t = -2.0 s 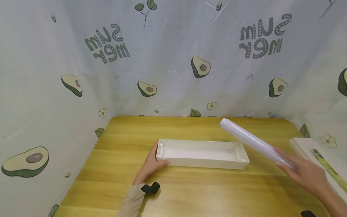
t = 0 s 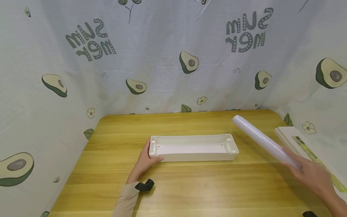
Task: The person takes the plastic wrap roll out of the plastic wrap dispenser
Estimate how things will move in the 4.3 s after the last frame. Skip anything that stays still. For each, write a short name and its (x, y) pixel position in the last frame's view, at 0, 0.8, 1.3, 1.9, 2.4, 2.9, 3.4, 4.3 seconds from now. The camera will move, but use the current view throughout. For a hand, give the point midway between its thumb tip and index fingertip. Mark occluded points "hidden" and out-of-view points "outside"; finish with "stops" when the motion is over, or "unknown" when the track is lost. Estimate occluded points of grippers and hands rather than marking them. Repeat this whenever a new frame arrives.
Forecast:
white plastic wrap roll: (268, 143) (274, 147) (277, 150) (282, 152) (287, 154) (289, 155) (292, 158) (292, 159)
right hand: (290, 154) (298, 158) (301, 160) (307, 163) (311, 165) (313, 166) (315, 168) (309, 171)

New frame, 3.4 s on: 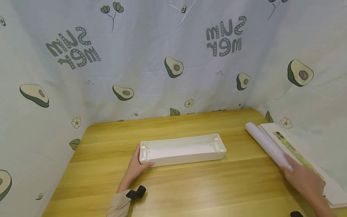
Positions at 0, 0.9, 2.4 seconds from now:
left hand: (153, 153) (152, 152) (144, 156)
right hand: (293, 159) (289, 162) (228, 143)

